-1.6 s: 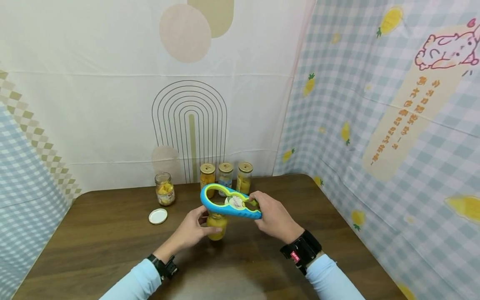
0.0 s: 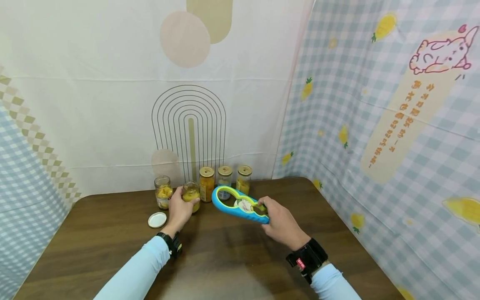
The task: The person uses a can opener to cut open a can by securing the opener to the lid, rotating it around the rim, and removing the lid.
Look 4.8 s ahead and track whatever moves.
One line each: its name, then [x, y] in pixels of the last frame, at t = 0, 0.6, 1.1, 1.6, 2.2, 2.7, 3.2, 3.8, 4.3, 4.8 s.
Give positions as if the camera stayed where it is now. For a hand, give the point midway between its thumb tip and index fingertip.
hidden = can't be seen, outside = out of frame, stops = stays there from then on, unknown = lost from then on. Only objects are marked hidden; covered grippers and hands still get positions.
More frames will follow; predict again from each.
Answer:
left hand: [195, 192] [191, 187] [190, 185] [190, 188] [204, 203] [217, 212] [224, 212] [236, 200] stops

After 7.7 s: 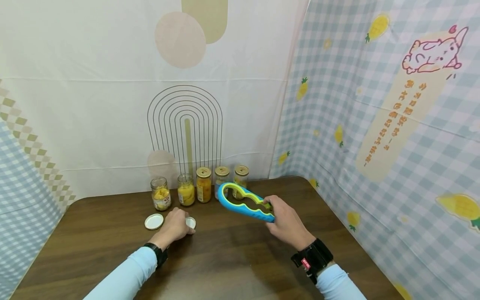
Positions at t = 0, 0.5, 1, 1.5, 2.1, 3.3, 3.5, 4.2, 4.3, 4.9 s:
left hand: [194, 224] [193, 215] [191, 215] [200, 213] [207, 206] [206, 186] [206, 184] [206, 181] [207, 181] [211, 188]

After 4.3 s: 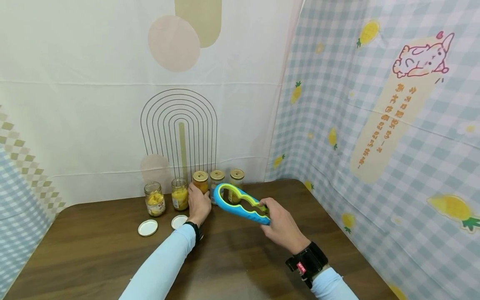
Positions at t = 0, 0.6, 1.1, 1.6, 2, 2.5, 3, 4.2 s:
blue and green jar opener: [240, 203] [241, 202] [234, 201] [230, 200] [225, 200] [225, 201] [225, 202] [226, 207]
tall glass jar of orange fruit: [200, 186] [203, 193] [212, 208] [221, 215] [224, 218] [225, 219] [226, 221] [227, 234]
gold jar lid with white underside: [199, 176] [203, 181] [216, 192] [226, 200] [230, 201] [231, 201] [231, 203] [231, 208]
left hand: [202, 185] [206, 192] [216, 204] [226, 209] [229, 210] [230, 212] [231, 214] [231, 225]
right hand: [262, 214] [263, 212] [256, 210] [252, 208] [250, 207] [249, 207] [249, 209] [250, 212]

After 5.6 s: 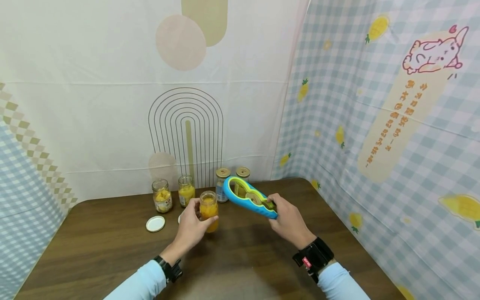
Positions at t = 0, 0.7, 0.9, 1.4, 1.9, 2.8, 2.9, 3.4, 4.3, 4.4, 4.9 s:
blue and green jar opener: [250, 197] [251, 197] [251, 197] [249, 198] [249, 199] [245, 199] [244, 199] [241, 203] [237, 203] stops
tall glass jar of orange fruit: [209, 211] [208, 197] [208, 196] [207, 188] stops
gold jar lid with white underside: [253, 197] [255, 198] [255, 198] [253, 199] [253, 200] [250, 200] [249, 200] [245, 204] [242, 204] stops
left hand: [213, 209] [211, 195] [210, 194] [209, 186] [208, 186] [230, 215] [231, 216] [242, 202] stops
right hand: [269, 207] [271, 208] [271, 208] [270, 209] [269, 210] [267, 210] [266, 210] [263, 212] [260, 211] stops

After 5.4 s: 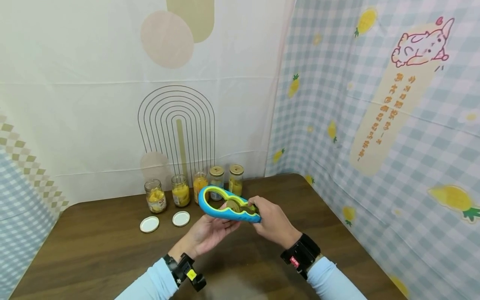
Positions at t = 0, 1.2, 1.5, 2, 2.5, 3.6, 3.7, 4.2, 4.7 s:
blue and green jar opener: [228, 205] [239, 201] [239, 200] [241, 199] [241, 198] [246, 197] [246, 197] [247, 199] [250, 199]
gold jar lid with white underside: [233, 207] [209, 218] [207, 216] [206, 215] stops
left hand: [234, 205] [212, 221] [210, 220] [209, 219] [209, 219] [216, 225] [216, 219] [219, 178] [223, 181]
right hand: [251, 212] [262, 209] [262, 208] [262, 207] [262, 206] [266, 205] [266, 205] [268, 207] [271, 208]

